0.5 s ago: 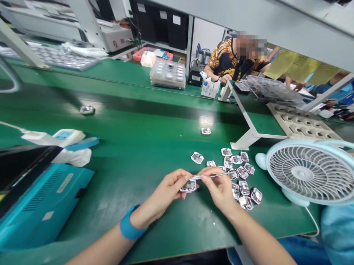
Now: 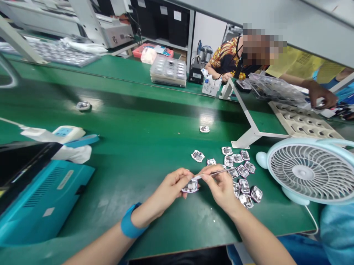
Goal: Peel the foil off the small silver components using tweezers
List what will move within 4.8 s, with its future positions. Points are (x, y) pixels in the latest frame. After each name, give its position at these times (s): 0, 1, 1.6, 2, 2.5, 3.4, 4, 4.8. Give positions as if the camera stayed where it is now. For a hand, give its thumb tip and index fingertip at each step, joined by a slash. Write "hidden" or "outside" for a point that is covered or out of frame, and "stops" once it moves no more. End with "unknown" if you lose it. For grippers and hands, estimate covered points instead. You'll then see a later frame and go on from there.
metal tweezers: (213, 174) (213, 174) (213, 178) (216, 170) (217, 172) (215, 180) (216, 186) (219, 186)
small silver component: (190, 186) (191, 181) (194, 181) (198, 179) (198, 179) (180, 145) (172, 123) (147, 121)
small silver component: (205, 129) (205, 129) (205, 129) (205, 129) (205, 129) (205, 129) (205, 129) (193, 126)
left hand: (196, 175)/(193, 181) (193, 175)/(195, 177) (194, 177)/(195, 176) (194, 174)/(195, 173) (198, 186)/(194, 174) (180, 146)/(175, 141) (179, 132)/(175, 123) (186, 129)/(181, 119)
right hand: (203, 175)/(203, 175) (202, 175)/(202, 175) (201, 178)/(200, 178) (206, 170)/(206, 170) (204, 172)/(204, 172) (203, 180)/(203, 181) (203, 185)/(203, 185) (205, 185)/(205, 185)

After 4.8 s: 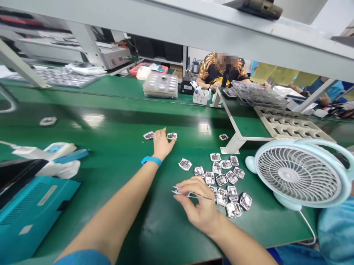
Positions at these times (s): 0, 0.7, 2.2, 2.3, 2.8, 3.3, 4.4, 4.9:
metal tweezers: (191, 194) (198, 179) (196, 176) stops
small silver component: (172, 136) (158, 168) (148, 184) (148, 184) (151, 181) stops
left hand: (174, 139)/(169, 130) (174, 168)/(168, 160) (174, 180)/(177, 180) (174, 181)/(178, 180) (177, 184)/(179, 177) (178, 187)/(181, 179) stops
right hand: (178, 194)/(177, 195) (188, 180)/(188, 179) (185, 177)/(186, 178) (185, 176)/(186, 178) (187, 173)/(189, 174) (185, 174)/(189, 175) (185, 176)/(188, 177) (185, 177)/(186, 178)

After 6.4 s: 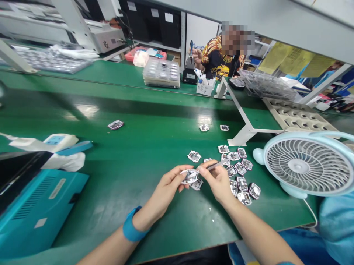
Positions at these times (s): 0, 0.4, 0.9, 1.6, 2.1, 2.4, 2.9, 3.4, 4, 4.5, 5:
left hand: (189, 171)/(195, 170) (191, 174)/(196, 170) (191, 173)/(196, 170) (193, 177)/(198, 172) (191, 176)/(197, 171) (190, 175)/(196, 171) (193, 181)/(196, 172) (193, 177)/(196, 172) (188, 170)/(192, 172) stops

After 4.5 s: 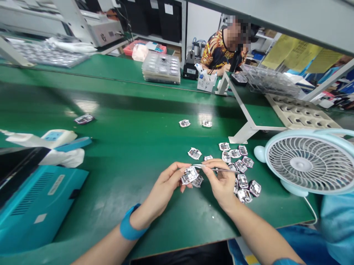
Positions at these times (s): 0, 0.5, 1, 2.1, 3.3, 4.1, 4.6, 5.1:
metal tweezers: (213, 169) (214, 166) (214, 167) (214, 168) (214, 170) (213, 170) (216, 170) (211, 182)
small silver component: (189, 175) (192, 175) (192, 176) (186, 180) (192, 177) (193, 179) (196, 181) (168, 145)
left hand: (189, 167)/(193, 169) (191, 167)/(193, 170) (191, 167)/(193, 171) (191, 170)/(193, 174) (192, 170)/(194, 173) (190, 171)/(193, 172) (198, 185)/(193, 172) (173, 147)/(170, 141)
right hand: (204, 167)/(205, 168) (201, 167)/(203, 166) (201, 168)/(202, 169) (202, 171)/(203, 170) (200, 171)/(201, 171) (201, 171)/(200, 171) (202, 170)/(201, 171) (199, 182)/(198, 182)

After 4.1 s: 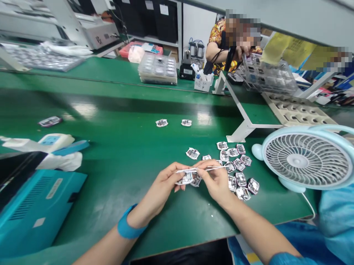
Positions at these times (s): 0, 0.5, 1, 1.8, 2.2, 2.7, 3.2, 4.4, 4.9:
metal tweezers: (210, 169) (213, 169) (207, 181) (206, 189) (208, 190) (207, 188) (207, 189) hidden hidden
small silver component: (185, 177) (187, 179) (164, 146) (92, 122) stops
small silver component: (161, 123) (161, 123) (161, 123) (193, 132) (211, 151) (214, 152) stops
small silver component: (186, 122) (186, 122) (186, 122) (186, 122) (186, 122) (182, 122) (202, 141) (200, 144) (200, 144)
left hand: (188, 171)/(191, 172) (195, 184)/(191, 172) (171, 148)/(168, 142) (196, 134)/(196, 127) (214, 148)/(214, 138) (186, 127)/(182, 123) (206, 147)/(201, 141) (233, 127)/(230, 124) unknown
right hand: (198, 170)/(197, 171) (199, 169)/(198, 170) (196, 181)/(195, 181) (191, 191)/(191, 189) stops

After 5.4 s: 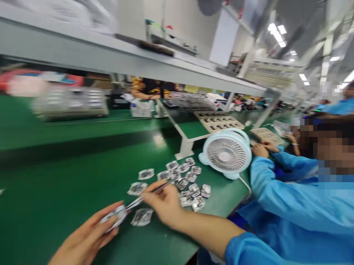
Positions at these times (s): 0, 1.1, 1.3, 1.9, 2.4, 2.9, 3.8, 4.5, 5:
metal tweezers: (149, 194) (141, 205) (141, 206) (142, 199) (141, 204) (142, 199) (144, 197) (144, 202) (143, 201)
right hand: (135, 199)/(140, 195) (125, 215)/(125, 215) (123, 218)/(123, 219) (129, 204)/(133, 206) (126, 212)/(128, 212) (127, 205)/(133, 205) (129, 206)/(133, 205) (127, 211)/(129, 212) (128, 210)/(130, 210)

